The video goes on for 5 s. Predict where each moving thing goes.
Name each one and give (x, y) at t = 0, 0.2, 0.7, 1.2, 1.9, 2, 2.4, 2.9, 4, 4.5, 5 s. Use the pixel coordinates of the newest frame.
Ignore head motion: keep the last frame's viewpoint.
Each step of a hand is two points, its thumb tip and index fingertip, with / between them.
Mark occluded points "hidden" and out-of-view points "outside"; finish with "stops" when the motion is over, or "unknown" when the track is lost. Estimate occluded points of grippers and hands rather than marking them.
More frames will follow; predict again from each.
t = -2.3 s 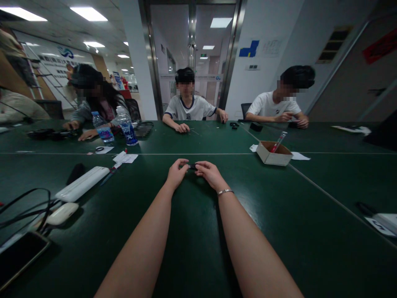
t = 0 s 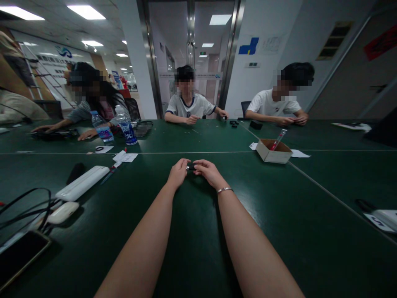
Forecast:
left hand: (187, 162)/(190, 161) (187, 162)/(191, 161) (188, 162)/(190, 161) (187, 163)/(191, 162) (187, 164)/(190, 161) (187, 164)/(191, 163) (188, 164)/(191, 162) (188, 163)/(190, 161) (183, 156)/(183, 154) unknown

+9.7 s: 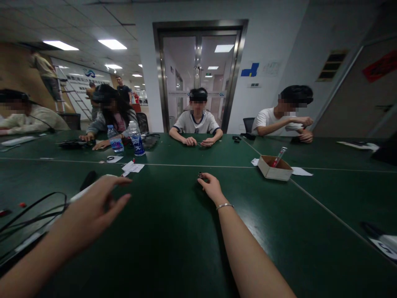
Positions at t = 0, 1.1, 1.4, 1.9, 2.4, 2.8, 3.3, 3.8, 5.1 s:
left hand: (147, 192)/(145, 180) (193, 173)/(192, 175) (193, 174)/(193, 174) (192, 172)/(192, 177) (191, 171)/(191, 180) (190, 169)/(191, 181) (192, 173)/(192, 176) stops

